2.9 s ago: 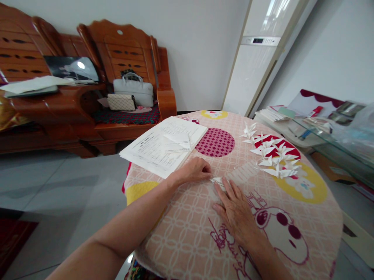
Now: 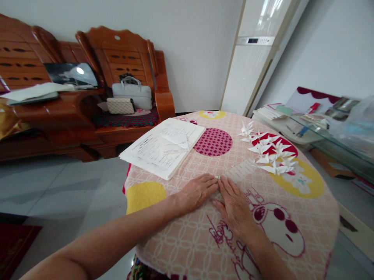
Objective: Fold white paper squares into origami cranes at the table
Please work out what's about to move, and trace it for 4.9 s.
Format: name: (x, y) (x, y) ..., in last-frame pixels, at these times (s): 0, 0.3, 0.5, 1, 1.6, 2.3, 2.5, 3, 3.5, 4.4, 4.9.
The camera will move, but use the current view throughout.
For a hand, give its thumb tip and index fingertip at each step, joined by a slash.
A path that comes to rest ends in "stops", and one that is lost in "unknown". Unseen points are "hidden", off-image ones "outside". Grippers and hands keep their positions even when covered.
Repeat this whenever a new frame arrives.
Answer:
folded white paper: (218, 180) (217, 180) (215, 180) (214, 183) (216, 180) (222, 179) (223, 175) (223, 178) (225, 178) stops
left hand: (213, 194)/(220, 188) (211, 197)/(220, 187) (210, 196)/(218, 187) (208, 193)/(214, 183) (199, 184)/(203, 174) (217, 181)/(220, 181) (216, 174)/(218, 175) (216, 176)/(221, 174) (218, 176)/(220, 177) (221, 181)/(228, 172) (220, 181)/(228, 175)
right hand: (215, 199)/(217, 181) (214, 198)/(217, 181) (213, 197)/(216, 179) (211, 193)/(216, 178) (218, 195)/(223, 178) (231, 182)/(223, 180) (228, 174)/(224, 176) (228, 174)/(226, 177) (232, 173)/(228, 174) (232, 174)/(228, 173) (234, 176)/(228, 171)

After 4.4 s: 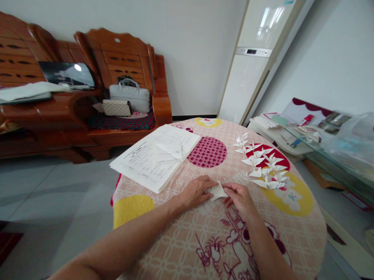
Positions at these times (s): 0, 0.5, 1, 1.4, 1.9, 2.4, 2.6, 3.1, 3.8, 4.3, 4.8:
left hand: (212, 196)/(220, 186) (211, 195)/(220, 189) (212, 195)/(219, 188) (212, 195)/(220, 189) (211, 195)/(220, 188) (212, 195)/(219, 191) (212, 196)/(220, 190) (209, 192)/(215, 189) (209, 190)/(215, 189) stops
right hand: (223, 189)/(220, 187) (226, 191)/(220, 184) (226, 194)/(221, 184) (226, 194)/(221, 185) (224, 191)/(220, 186) (221, 190)/(219, 187) (221, 192)/(220, 189) (222, 196)/(221, 201) stops

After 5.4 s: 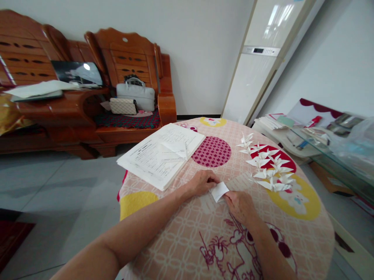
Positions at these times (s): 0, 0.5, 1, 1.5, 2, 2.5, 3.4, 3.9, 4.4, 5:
left hand: (214, 185)/(221, 185) (214, 184)/(219, 184) (214, 185)/(217, 185) (210, 189)/(214, 189) (210, 189)/(214, 190) (209, 190)/(213, 191) (210, 183)/(215, 181) (210, 182)/(216, 182) (213, 189)/(216, 193) (208, 189)/(213, 192)
right hand: (225, 195)/(224, 199) (225, 195)/(224, 198) (226, 195)/(224, 199) (220, 203)/(217, 202) (216, 202)/(216, 203) (218, 195)/(215, 198) (220, 195)/(216, 195) (224, 194)/(220, 196) (224, 194)/(218, 195) (225, 195)/(222, 199)

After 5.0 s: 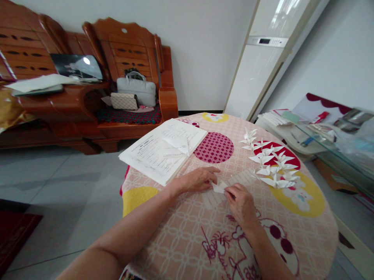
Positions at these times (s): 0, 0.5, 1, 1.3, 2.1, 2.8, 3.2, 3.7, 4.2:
folded white paper: (220, 187) (220, 186) (219, 185) (220, 185) (222, 177) (221, 178) (221, 181) stops
left hand: (210, 185)/(215, 188) (211, 186)/(218, 186) (210, 187)/(217, 187) (213, 185)/(216, 186) (217, 181)/(220, 166) (217, 179)/(222, 173) (218, 181)/(222, 176) (219, 183)/(220, 176) (215, 181)/(221, 176)
right hand: (227, 191)/(224, 195) (230, 191)/(226, 188) (224, 189)/(221, 180) (224, 189)/(221, 182) (230, 185)/(229, 176) (231, 187)/(229, 179) (231, 188)/(230, 181) stops

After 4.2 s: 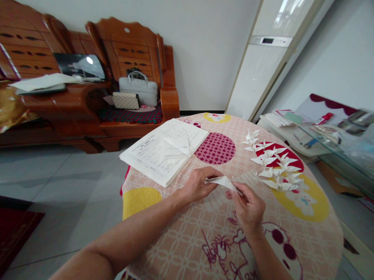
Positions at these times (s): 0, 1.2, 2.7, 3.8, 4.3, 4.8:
folded white paper: (224, 183) (221, 191) (222, 192) (219, 192) (221, 192) (224, 194)
left hand: (217, 183)/(223, 178) (220, 187)/(219, 184) (216, 190)/(218, 193) (215, 187)/(219, 191) (217, 189)/(219, 194) (220, 196)/(221, 197)
right hand: (233, 190)/(232, 185) (228, 194)/(227, 193) (236, 199)/(231, 202) (219, 208)/(222, 192) (224, 210)/(227, 196) (229, 210)/(227, 197)

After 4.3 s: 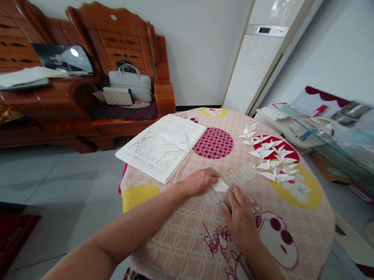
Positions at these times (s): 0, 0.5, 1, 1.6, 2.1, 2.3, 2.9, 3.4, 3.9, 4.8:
folded white paper: (220, 186) (224, 188) (223, 187) (221, 187) (222, 187) (216, 186) (213, 183) (211, 182) (215, 183) (211, 182)
left hand: (216, 183)/(218, 187) (219, 190)/(220, 190) (220, 188)/(221, 189) (219, 189)/(220, 188) (220, 188)/(222, 188) (217, 183)/(223, 185) (204, 177)/(210, 178) (202, 177)/(209, 176) (212, 185)/(212, 185) (202, 181)/(207, 179)
right hand: (224, 203)/(227, 189) (228, 203)/(226, 191) (228, 206)/(225, 196) (224, 203)/(223, 189) (227, 200)/(227, 187) (221, 196)/(218, 185) (216, 201)/(216, 185) (214, 200)/(213, 184) stops

